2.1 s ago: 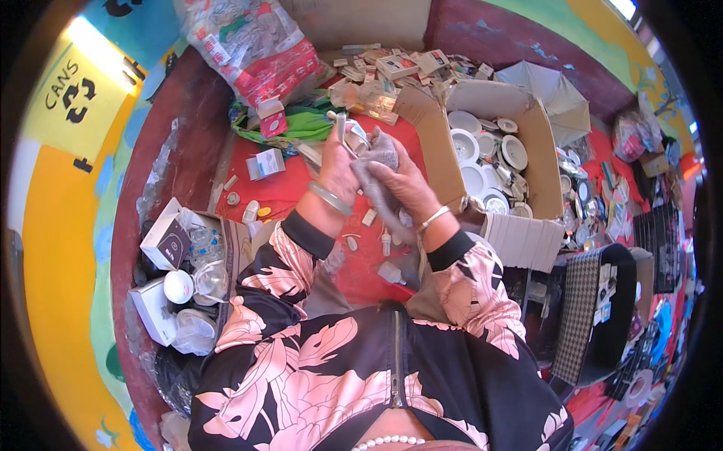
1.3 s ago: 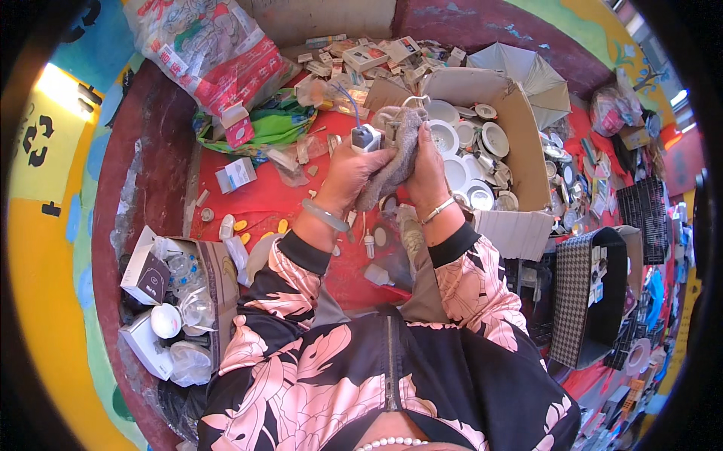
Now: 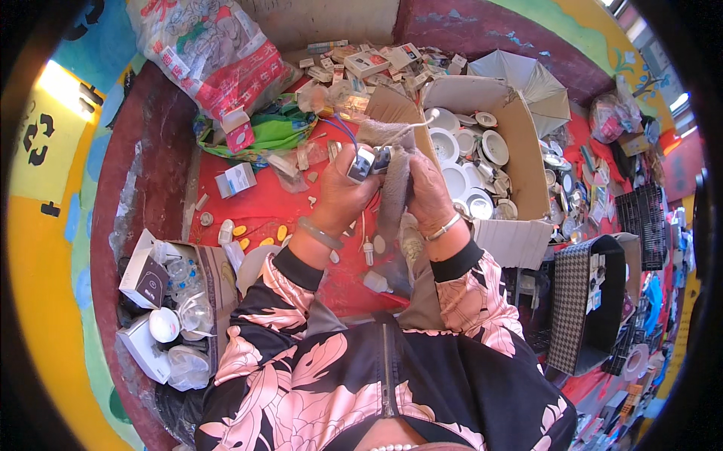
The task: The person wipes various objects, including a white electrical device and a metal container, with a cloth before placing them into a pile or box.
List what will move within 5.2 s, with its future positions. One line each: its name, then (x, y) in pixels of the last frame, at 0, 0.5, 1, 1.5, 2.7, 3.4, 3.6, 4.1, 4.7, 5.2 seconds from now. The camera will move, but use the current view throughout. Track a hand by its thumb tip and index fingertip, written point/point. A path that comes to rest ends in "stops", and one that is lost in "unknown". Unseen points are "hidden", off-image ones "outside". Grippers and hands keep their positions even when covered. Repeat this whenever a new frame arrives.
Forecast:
grey-brown cloth: (394, 180) (396, 182) (391, 164) (375, 177) (395, 199) (392, 152) (375, 173) (411, 167) (348, 157) (386, 159)
white ribbed LED driver with wires: (381, 158) (374, 159) (380, 179) (347, 145) (388, 157) (362, 157) (366, 170) (382, 178) (379, 168) (377, 159)
white LED driver with dark end and wires: (361, 165) (343, 154) (353, 166) (318, 155) (358, 151) (336, 155) (342, 157) (353, 162) (317, 157) (358, 164)
left hand: (381, 178)/(376, 157) (373, 168)/(366, 148) (376, 174)/(380, 152) (335, 145)/(340, 133) (386, 168)/(378, 139) (350, 143)/(359, 140) (365, 154)/(373, 151) (376, 161)/(383, 157) (342, 151)/(340, 143) (379, 171)/(374, 152)
right hand: (407, 152)/(390, 146) (412, 144)/(393, 141) (402, 143)/(381, 146) (401, 144)/(372, 143) (403, 152)/(385, 152) (402, 146)/(387, 131) (383, 159)/(385, 131) (430, 138)/(406, 135) (355, 180)/(365, 138) (398, 146)/(381, 150)

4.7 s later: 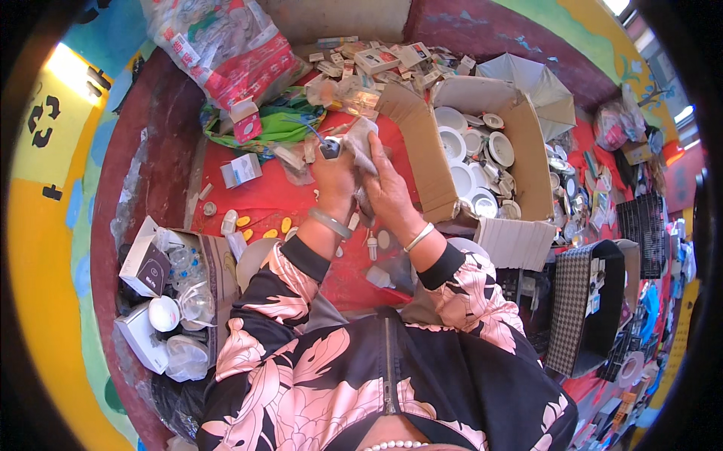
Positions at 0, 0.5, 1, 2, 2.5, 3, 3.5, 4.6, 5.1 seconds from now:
grey-brown cloth: (361, 149) (399, 153) (397, 154) (407, 154) (374, 142) (407, 170) (387, 174) (398, 191) (386, 193)
white ribbed LED driver with wires: (393, 161) (390, 153) (381, 150) (363, 144) (374, 170) (369, 153) (367, 158) (367, 159) (362, 156)
white LED driver with dark end and wires: (331, 148) (372, 156) (346, 152) (334, 149) (346, 151) (347, 159) (353, 175) (348, 174) (338, 159)
left hand: (356, 143)/(354, 135) (392, 164)/(388, 146) (370, 154)/(372, 146) (351, 140)/(358, 129) (367, 151)/(373, 143) (355, 149)/(364, 147) (360, 149)/(368, 146) (358, 153)/(365, 152) (352, 150)/(361, 148)
right hand: (368, 172)/(379, 132) (411, 141)/(395, 144) (373, 160)/(376, 132) (442, 135)/(419, 131) (386, 152)/(387, 125) (429, 137)/(418, 135) (380, 167)/(379, 153) (393, 168)/(392, 153) (378, 166)/(377, 161)

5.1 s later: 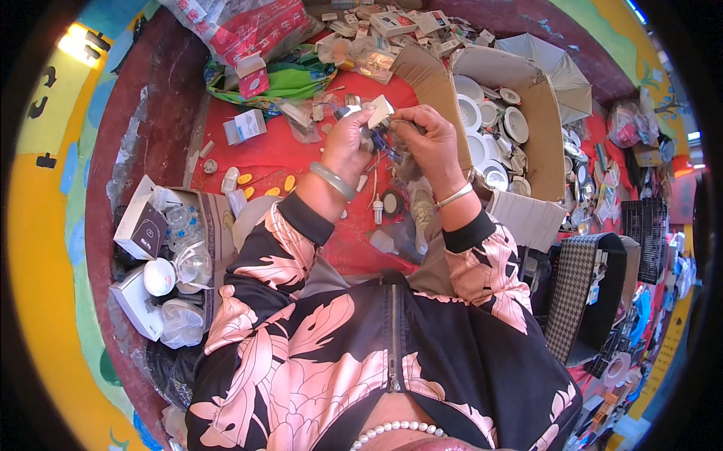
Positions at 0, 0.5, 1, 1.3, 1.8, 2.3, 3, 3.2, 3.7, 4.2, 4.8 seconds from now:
grey-brown cloth: (404, 152) (402, 154) (410, 171) (408, 166) (405, 170) (435, 100) (424, 109) (434, 113) (433, 125) (431, 129) (435, 121)
white ribbed LED driver with wires: (378, 113) (378, 113) (379, 109) (381, 108) (381, 110) (378, 113) (407, 115) (404, 113) (422, 128) (400, 118) (451, 86)
white LED driver with dark end and wires: (352, 114) (351, 115) (349, 108) (351, 107) (350, 110) (345, 108) (380, 112) (369, 106) (397, 125) (376, 102) (392, 130)
left hand: (369, 105)/(378, 104) (369, 107)/(376, 104) (371, 102)/(375, 99) (374, 102)/(374, 99) (369, 103)/(373, 101) (370, 102)/(369, 99) (405, 120)/(401, 103) (398, 118)/(396, 105) (415, 140)/(414, 118) (394, 142)/(409, 118) (387, 135)/(392, 117)
right hand: (397, 123)/(397, 117) (397, 126)/(398, 120) (399, 125)/(392, 111) (402, 125)/(395, 107) (396, 130)/(391, 112) (478, 94)/(465, 83) (423, 107)/(417, 98) (453, 100)/(440, 88) (452, 102)/(442, 93) (443, 111)/(418, 97) (467, 102)/(464, 84)

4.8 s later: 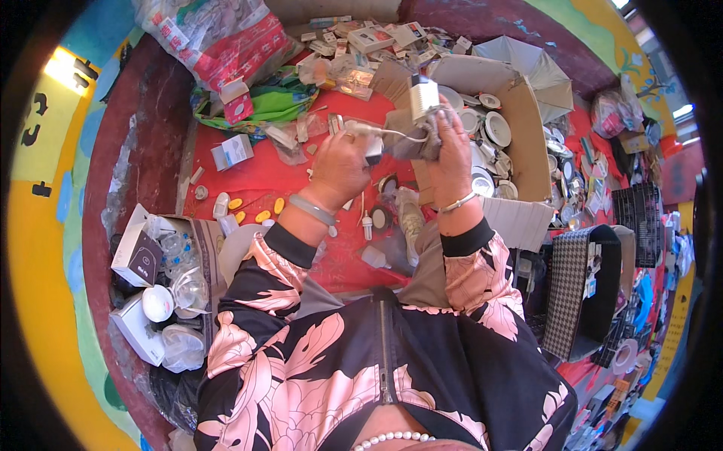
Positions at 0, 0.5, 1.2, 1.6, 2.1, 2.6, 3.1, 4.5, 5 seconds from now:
grey-brown cloth: (411, 135) (408, 143) (391, 173) (383, 183) (379, 174) (398, 130) (375, 157) (370, 182) (375, 185)
white ribbed LED driver with wires: (424, 99) (402, 108) (366, 118) (333, 105) (340, 107) (309, 97) (359, 113) (291, 95) (296, 98)
white LED driver with dark end and wires: (371, 149) (328, 124) (345, 136) (315, 125) (318, 123) (291, 119) (331, 122) (278, 121) (287, 124)
left hand: (366, 154)/(369, 136) (345, 109)/(347, 107) (356, 116)/(354, 110) (327, 102)/(325, 97) (332, 103)/(330, 96) (307, 98)/(302, 88) (355, 117)/(360, 112) (282, 94)/(282, 85) (287, 97)/(285, 87)
right hand: (440, 114)/(437, 96) (421, 126)/(422, 95) (380, 147)/(374, 145) (373, 160)/(369, 161) (376, 161)/(368, 161) (426, 110)/(404, 108) (368, 147)/(363, 144) (367, 175)/(354, 170) (374, 155)/(365, 161)

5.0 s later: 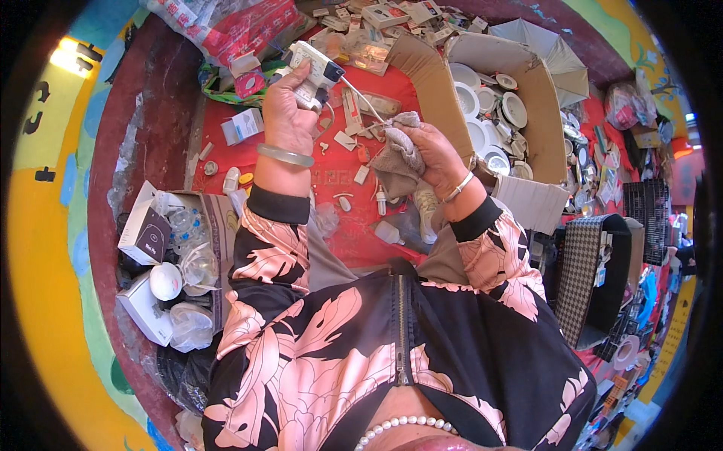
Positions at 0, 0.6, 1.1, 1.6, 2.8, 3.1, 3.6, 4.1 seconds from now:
grey-brown cloth: (396, 156) (411, 116) (383, 124) (385, 145) (431, 86) (415, 104) (404, 106) (469, 103)
white ribbed LED driver with wires: (315, 65) (277, 64) (373, 81) (334, 72) (370, 76) (398, 97) (407, 102) (416, 107)
white LED driver with dark end and wires: (305, 92) (271, 90) (341, 84) (316, 94) (336, 79) (380, 103) (383, 116) (386, 107)
left hand: (306, 65)/(304, 55) (269, 61)/(264, 57) (373, 83)/(372, 79) (324, 67)/(326, 62) (368, 85)/(363, 74) (402, 114)/(404, 102) (403, 125)/(406, 113) (408, 110)/(410, 100)
right hand: (396, 125)/(387, 131) (446, 92)/(416, 91) (384, 116)/(376, 104) (387, 136)/(371, 119) (455, 83)/(437, 63) (416, 96)/(418, 74) (412, 99)/(407, 97) (464, 95)/(451, 92)

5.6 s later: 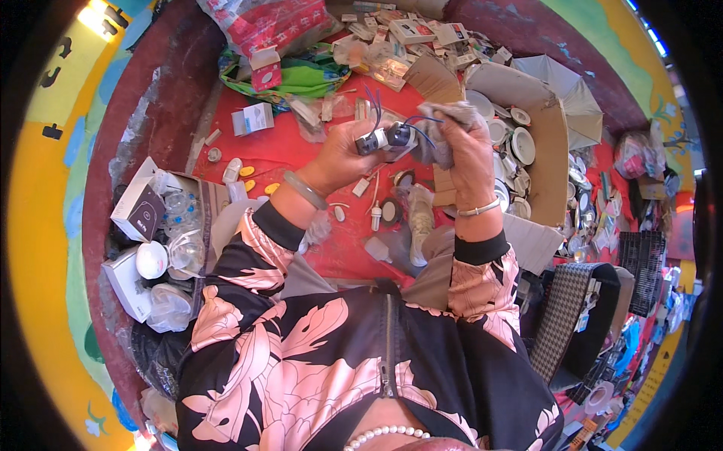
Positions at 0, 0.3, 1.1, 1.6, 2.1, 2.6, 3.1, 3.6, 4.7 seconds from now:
grey-brown cloth: (443, 130) (420, 135) (382, 124) (418, 129) (404, 139) (422, 111) (383, 140) (396, 137) (408, 151)
white ribbed LED driver with wires: (398, 135) (395, 151) (368, 118) (358, 112) (383, 120) (383, 129) (357, 104) (360, 106) (373, 111)
white LED driver with dark end and wires: (371, 142) (378, 159) (349, 123) (333, 124) (354, 129) (358, 131) (337, 122) (343, 124) (356, 131)
left hand: (387, 155)/(399, 131) (391, 167)/(397, 152) (377, 131)/(378, 117) (352, 109)/(354, 100) (371, 113)/(377, 108) (380, 122)/(379, 114) (350, 101)/(354, 98) (349, 95)/(359, 96) (359, 103)/(372, 98)
right hand: (436, 117)/(432, 112) (410, 131)/(404, 125) (387, 140)/(378, 112) (415, 127)/(424, 105) (395, 131)/(392, 112) (425, 113)/(431, 90) (390, 145)/(382, 130) (395, 128)/(393, 118) (404, 128)/(401, 115)

